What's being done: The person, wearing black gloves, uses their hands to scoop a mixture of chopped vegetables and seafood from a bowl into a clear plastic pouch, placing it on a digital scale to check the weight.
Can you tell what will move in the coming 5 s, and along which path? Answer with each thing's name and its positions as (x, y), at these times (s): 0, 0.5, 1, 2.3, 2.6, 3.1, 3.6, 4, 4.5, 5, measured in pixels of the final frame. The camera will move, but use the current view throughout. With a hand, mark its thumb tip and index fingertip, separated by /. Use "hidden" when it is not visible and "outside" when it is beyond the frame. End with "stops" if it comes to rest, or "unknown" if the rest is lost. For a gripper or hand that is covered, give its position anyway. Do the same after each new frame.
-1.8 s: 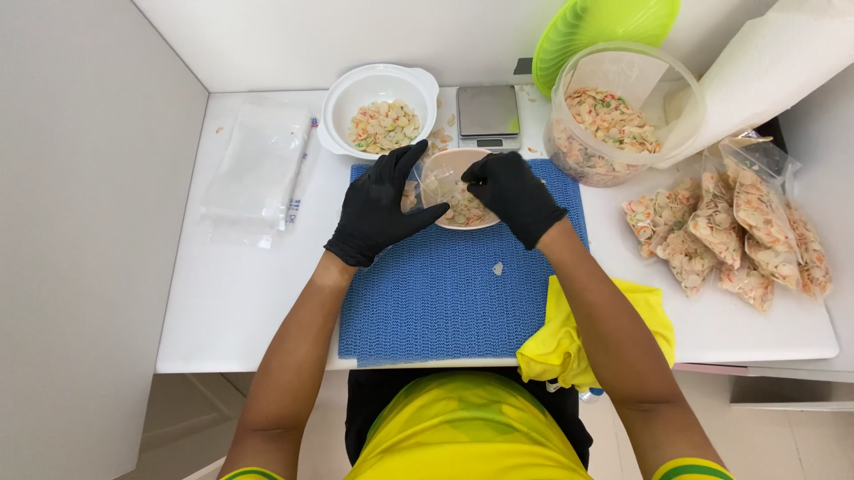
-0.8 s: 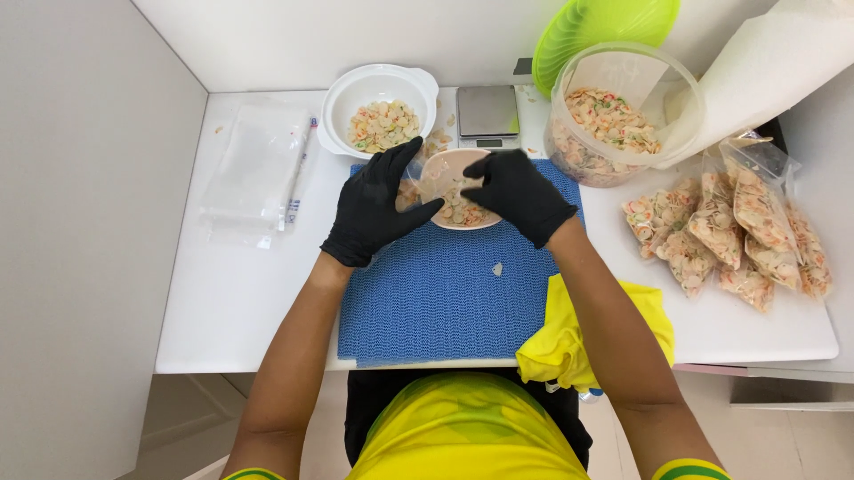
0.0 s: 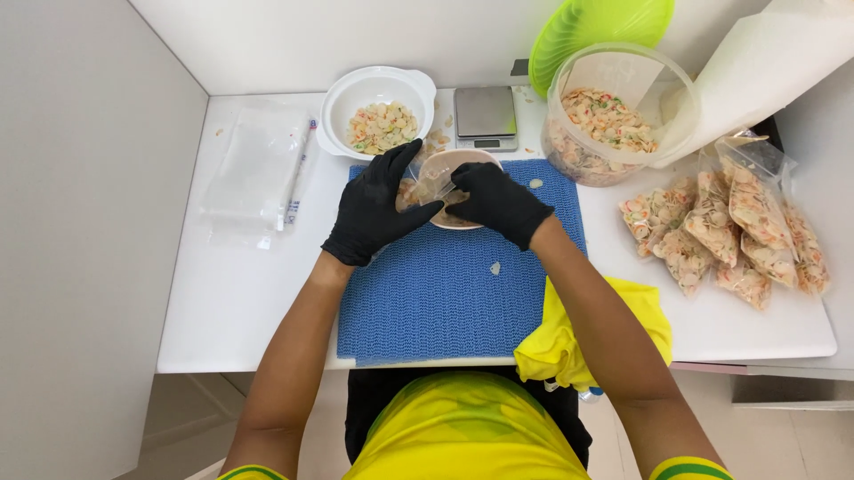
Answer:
clear plastic pouch: (419, 191) (422, 191) (420, 189) (414, 190) (422, 191) (424, 189) (420, 188) (362, 173) (415, 192) (414, 192)
left hand: (441, 206)/(419, 140) (442, 209)/(419, 144) (440, 208)/(420, 144) (439, 202)/(413, 137) (448, 207)/(424, 142) (448, 209)/(426, 145) (443, 203)/(421, 144) (395, 171)/(346, 113) (447, 208)/(422, 141) (442, 206)/(420, 141)
right hand: (439, 208)/(442, 187) (455, 164)/(458, 158) (457, 196)/(454, 190) (456, 190)/(460, 173) (465, 185)/(462, 178) (460, 209)/(462, 190) (463, 157)/(465, 151) (449, 206)/(446, 191) (464, 163)/(466, 151) (460, 196)/(459, 186)

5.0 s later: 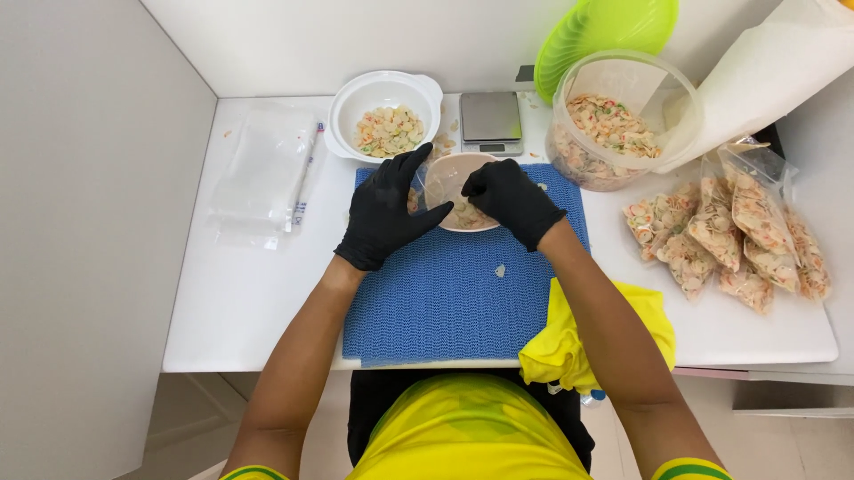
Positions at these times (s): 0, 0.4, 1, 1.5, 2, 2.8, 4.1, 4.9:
clear plastic pouch: (423, 193) (412, 191) (427, 194) (426, 193) (414, 188) (423, 188) (334, 170) (425, 196)
left hand: (450, 207)/(429, 143) (446, 206)/(420, 140) (453, 208)/(434, 145) (453, 207)/(431, 144) (444, 195)/(416, 138) (450, 200)/(425, 141) (353, 157)/(296, 110) (452, 211)/(433, 147)
right hand: (467, 198)/(465, 188) (468, 179)/(467, 174) (454, 164)/(459, 152) (464, 202)/(464, 192) (451, 203)/(448, 184) (469, 182)/(465, 179) (466, 183)/(461, 175) (473, 178)/(470, 173)

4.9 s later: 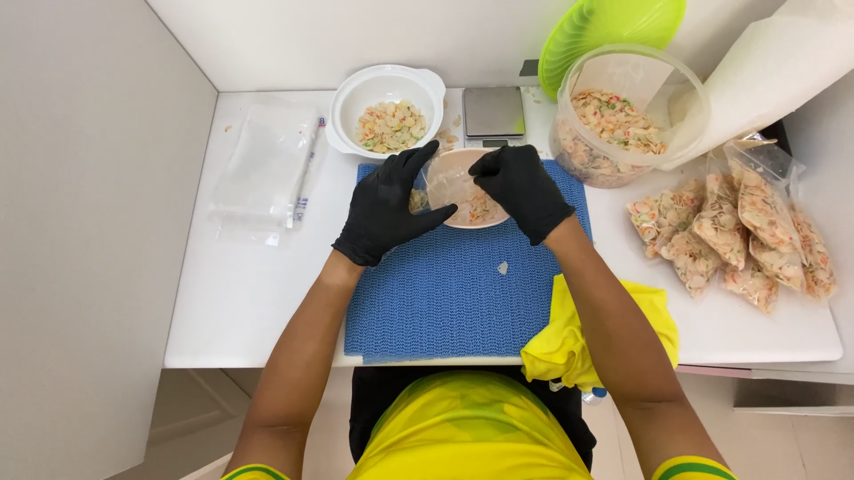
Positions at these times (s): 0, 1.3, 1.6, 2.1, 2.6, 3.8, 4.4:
clear plastic pouch: (427, 193) (426, 190) (392, 177) (426, 187) stops
left hand: (454, 208)/(435, 143) (453, 206)/(433, 142) (422, 177)/(388, 118) (453, 199)/(431, 136) stops
right hand: (475, 175)/(472, 170) (475, 146)/(477, 135) (454, 209)/(450, 187) (473, 178)/(466, 169) (469, 206)/(472, 186) (476, 147)/(477, 139) (460, 145)/(463, 129)

